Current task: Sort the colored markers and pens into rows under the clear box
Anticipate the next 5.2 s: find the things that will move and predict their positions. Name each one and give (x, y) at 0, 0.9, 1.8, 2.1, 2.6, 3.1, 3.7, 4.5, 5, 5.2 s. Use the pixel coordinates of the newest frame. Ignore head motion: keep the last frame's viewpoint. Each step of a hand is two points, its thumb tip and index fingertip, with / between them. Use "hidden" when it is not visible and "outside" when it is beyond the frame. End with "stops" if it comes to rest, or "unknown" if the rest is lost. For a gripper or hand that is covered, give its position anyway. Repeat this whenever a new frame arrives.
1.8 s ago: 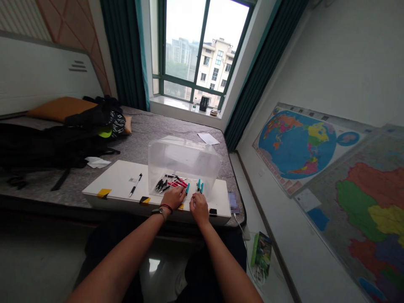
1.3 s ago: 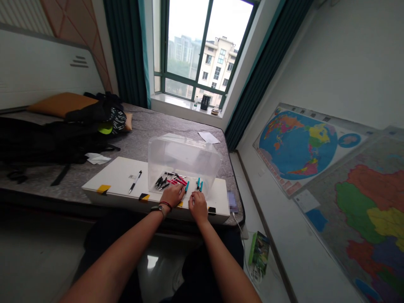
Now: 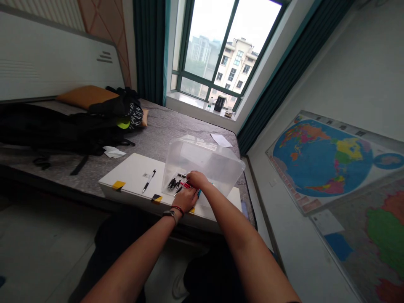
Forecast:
black and clear pen: hidden (183, 176) (187, 175) (193, 176) (199, 190) stops
left hand: (197, 193)/(195, 195) (196, 194)/(195, 193) (196, 193)/(196, 192) (196, 193)/(195, 194) (196, 190)/(196, 188) (197, 191)/(196, 190) (197, 193)/(198, 186) (196, 192)/(197, 190) stops
right hand: (190, 180)/(188, 181) (186, 176)/(184, 175) (190, 177)/(189, 174) (196, 179)/(196, 175) (200, 193)/(200, 193) (203, 195)/(203, 194) (207, 193)/(207, 195) (205, 196)/(204, 194) stops

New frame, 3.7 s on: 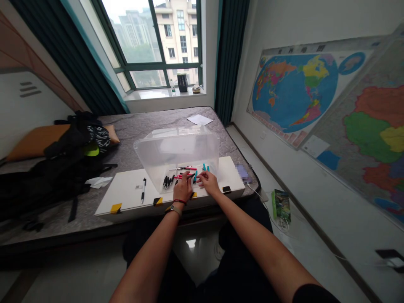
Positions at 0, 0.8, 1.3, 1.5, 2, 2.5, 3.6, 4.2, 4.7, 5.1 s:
left hand: (190, 179)/(189, 173) (189, 179)/(190, 176) (189, 179)/(191, 177) (189, 179)/(191, 178) (189, 178)/(190, 181) (188, 178)/(190, 181) (190, 181)/(192, 176) stops

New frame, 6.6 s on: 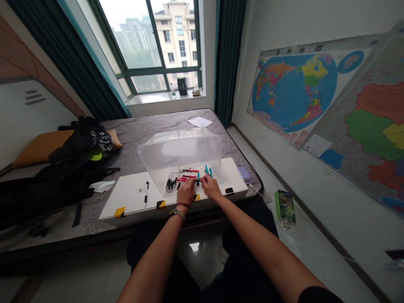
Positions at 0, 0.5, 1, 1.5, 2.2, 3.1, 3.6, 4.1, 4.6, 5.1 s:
black and clear pen: (198, 180) (198, 180) (198, 180) (199, 180) (182, 171) (181, 173) (181, 171) (184, 170) stops
right hand: (201, 178)/(201, 183) (201, 178)/(202, 184) (202, 177)/(203, 179) (200, 180)/(200, 179) (183, 168)/(182, 170) (182, 171)/(183, 173) (185, 171)/(185, 171) (200, 177)/(201, 177) (199, 181)/(202, 181) (202, 180)/(204, 180)

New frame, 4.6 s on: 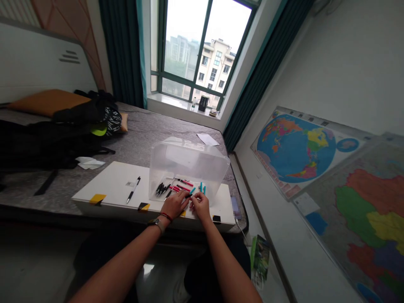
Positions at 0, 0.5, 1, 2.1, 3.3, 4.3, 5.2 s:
right hand: (193, 198)/(195, 199) (196, 197)/(197, 198) (196, 197)/(198, 198) (193, 201)/(196, 194) (197, 192)/(201, 186) (200, 193)/(200, 191) (196, 195)/(194, 190)

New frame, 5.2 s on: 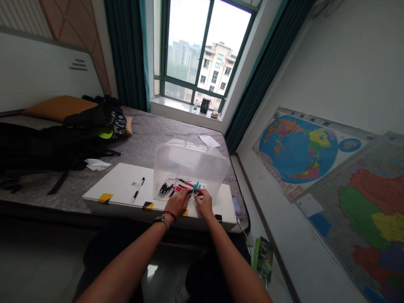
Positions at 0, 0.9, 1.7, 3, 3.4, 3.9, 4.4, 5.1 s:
left hand: (190, 195)/(191, 192) (191, 196)/(191, 192) (188, 194)/(189, 190) (190, 199)/(190, 199) (190, 198)/(187, 202) (190, 198)/(187, 202) (190, 196)/(187, 201) (188, 195)/(187, 195)

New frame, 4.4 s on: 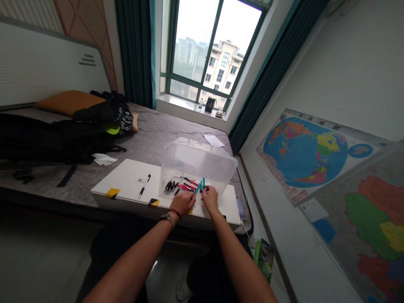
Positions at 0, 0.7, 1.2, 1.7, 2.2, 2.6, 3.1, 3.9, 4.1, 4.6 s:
right hand: (203, 190)/(203, 188) (198, 197)/(196, 193) (202, 184)/(200, 182) (204, 184)/(202, 183) (198, 183)/(198, 182) (203, 183)/(201, 184) (201, 180)/(200, 180) (195, 185)/(196, 186) (196, 185)/(197, 186) (206, 178)/(206, 173)

